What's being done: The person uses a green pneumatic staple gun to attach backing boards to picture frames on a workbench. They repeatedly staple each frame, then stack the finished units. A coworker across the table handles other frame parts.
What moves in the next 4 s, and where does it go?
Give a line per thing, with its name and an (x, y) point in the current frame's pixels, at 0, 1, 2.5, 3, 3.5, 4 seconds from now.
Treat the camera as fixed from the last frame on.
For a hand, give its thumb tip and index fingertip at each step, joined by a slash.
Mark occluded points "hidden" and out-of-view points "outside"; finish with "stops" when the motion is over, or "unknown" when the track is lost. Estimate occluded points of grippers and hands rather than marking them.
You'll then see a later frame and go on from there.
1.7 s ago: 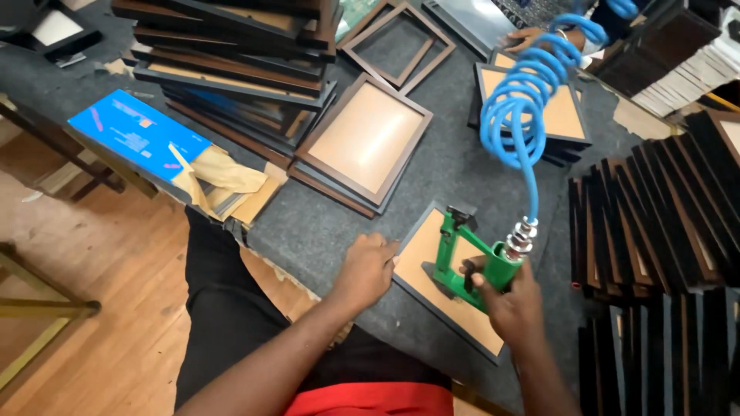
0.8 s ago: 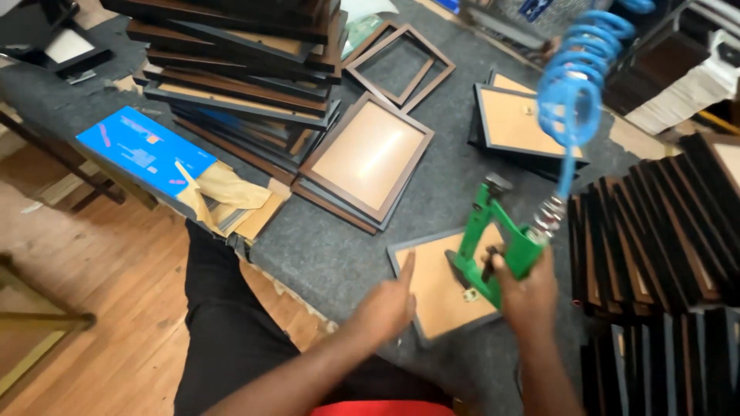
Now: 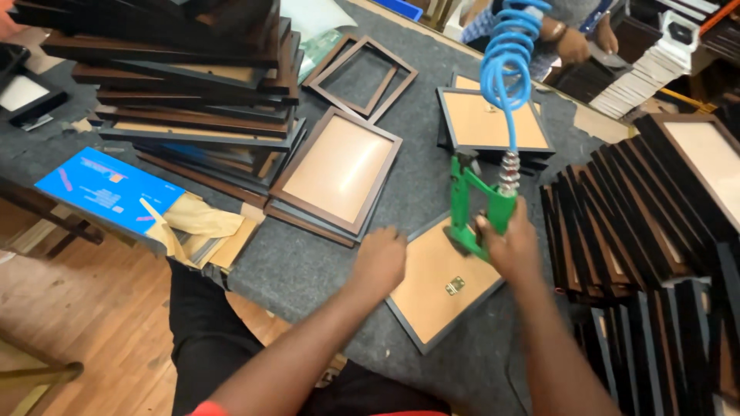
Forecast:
green pneumatic staple gun: (479, 210) (415, 216) (447, 227) (428, 234) (496, 210) (540, 258)
left hand: (397, 250)/(399, 244) (381, 243)/(381, 237) (374, 250)/(376, 233) (385, 253)/(375, 236) (385, 250)/(379, 231) (382, 257)/(378, 242)
right hand: (477, 220)/(495, 207) (422, 232)/(443, 212) (440, 242)/(463, 227) (424, 251)/(444, 237) (492, 222)/(518, 207) (538, 263)/(558, 248)

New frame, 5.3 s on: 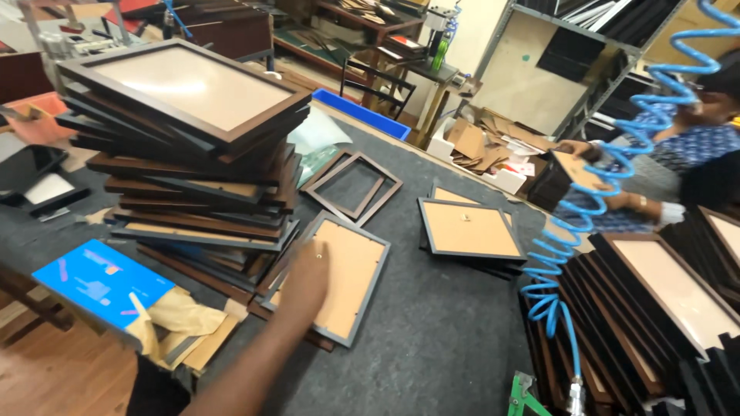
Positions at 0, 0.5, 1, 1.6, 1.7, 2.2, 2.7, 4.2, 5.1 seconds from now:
green pneumatic staple gun: hidden hidden outside (417, 351) (428, 337) (448, 368) (438, 328) (442, 304) (453, 328)
picture frame with tan backing: (471, 229) (466, 228) (435, 374) (419, 407) (420, 405) (410, 403) (421, 399) (431, 387) (425, 391)
left hand: (324, 264)/(327, 245) (433, 239)/(427, 236) (380, 371)/(384, 359) (356, 383)/(362, 373) (360, 383)/(362, 377) outside/(383, 397) (365, 374)/(365, 357) (366, 341)/(367, 339) (366, 362)/(369, 348)

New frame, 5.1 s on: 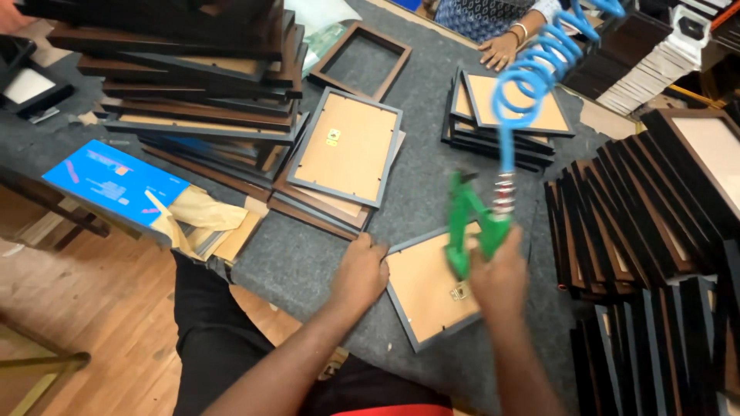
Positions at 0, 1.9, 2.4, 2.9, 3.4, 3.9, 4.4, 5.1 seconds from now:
green pneumatic staple gun: (474, 225) hidden hidden (576, 336) (437, 270) (433, 216) (445, 261) (481, 206)
picture frame with tan backing: (445, 283) (336, 140) stops
picture frame with tan backing: (517, 104) (516, 104) (496, 117) (472, 285) (447, 320) (444, 304) (446, 290) (453, 276)
left hand: (383, 260)/(386, 247) (478, 135)/(466, 156) (460, 140)/(461, 148) (402, 280)/(404, 294) (378, 291)/(378, 285) (383, 278)/(384, 263) (381, 267)/(382, 245) (400, 260)/(399, 248)

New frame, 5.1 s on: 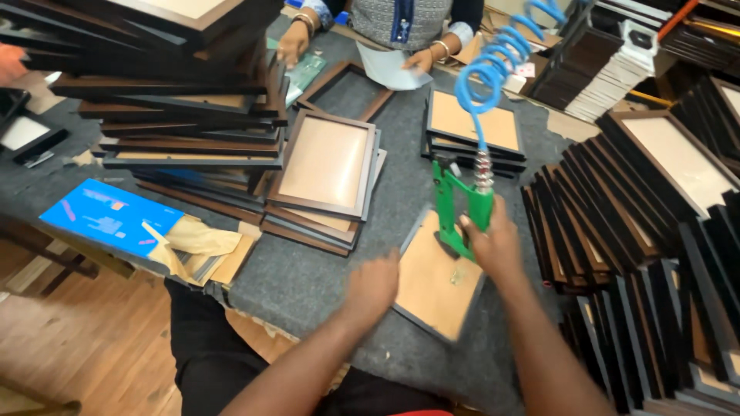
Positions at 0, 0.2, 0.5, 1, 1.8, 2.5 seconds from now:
green pneumatic staple gun: (460, 210) (472, 240) (422, 246) (406, 199) (428, 225) (465, 206)
picture frame with tan backing: (439, 275) (421, 274) (422, 283) (423, 262) (434, 289) (435, 289)
left hand: (392, 268)/(390, 257) (423, 333)/(418, 292) (364, 263)/(354, 238) (370, 264)/(358, 265) (371, 275)/(374, 265) (371, 275)/(374, 267)
right hand: (463, 219)/(481, 203) (474, 251)/(488, 240) (427, 259)/(437, 245) (412, 208)/(427, 192) (432, 239)/(452, 212) (464, 216)/(486, 194)

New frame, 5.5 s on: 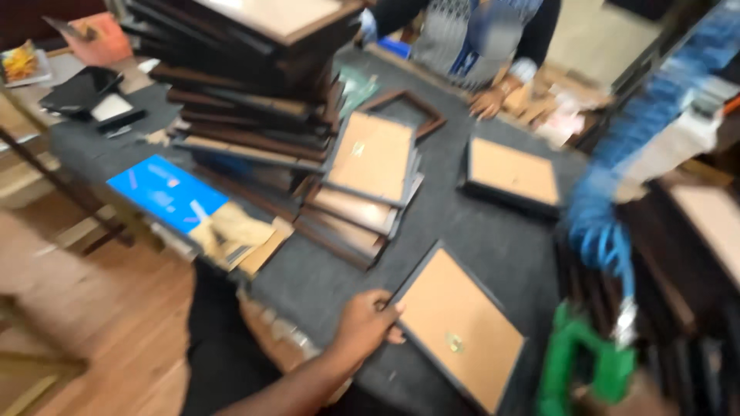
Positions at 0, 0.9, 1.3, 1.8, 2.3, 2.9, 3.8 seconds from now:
green pneumatic staple gun: hidden (464, 272) (476, 272) (448, 274) (493, 259) (448, 257) (469, 298)
picture frame with tan backing: (459, 326) (450, 342) (448, 317) (461, 316) (454, 316) (470, 318) (473, 323)
left hand: (400, 302)/(399, 301) (395, 314)/(394, 304) (408, 347)/(415, 305) (400, 290)/(400, 283) (418, 285)/(420, 277) (404, 275)/(406, 273) (411, 311)/(412, 292)

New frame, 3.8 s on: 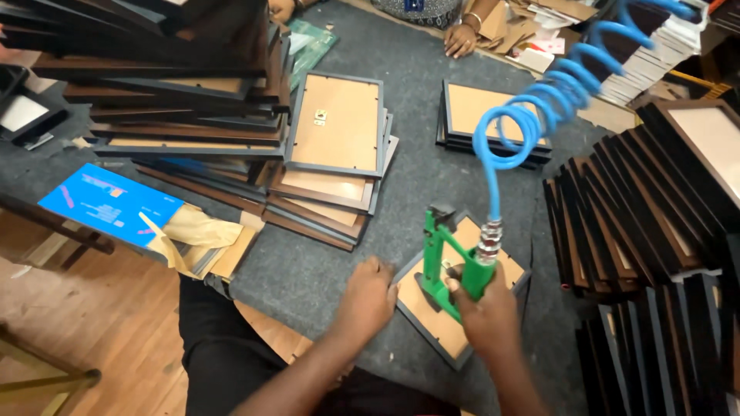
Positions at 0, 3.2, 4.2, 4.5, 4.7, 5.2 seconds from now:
green pneumatic staple gun: (453, 263) hidden (428, 220) (452, 261) (432, 247) (486, 203)
picture frame with tan backing: (460, 289) (311, 113) stops
picture frame with tan backing: (495, 114) (461, 282) (433, 296) (447, 286) (458, 289) (446, 280)
left hand: (396, 285)/(394, 265) (392, 274)/(391, 281) (365, 287)/(366, 263) (388, 288)/(386, 255) (391, 265)/(392, 249) (390, 260)/(387, 252)

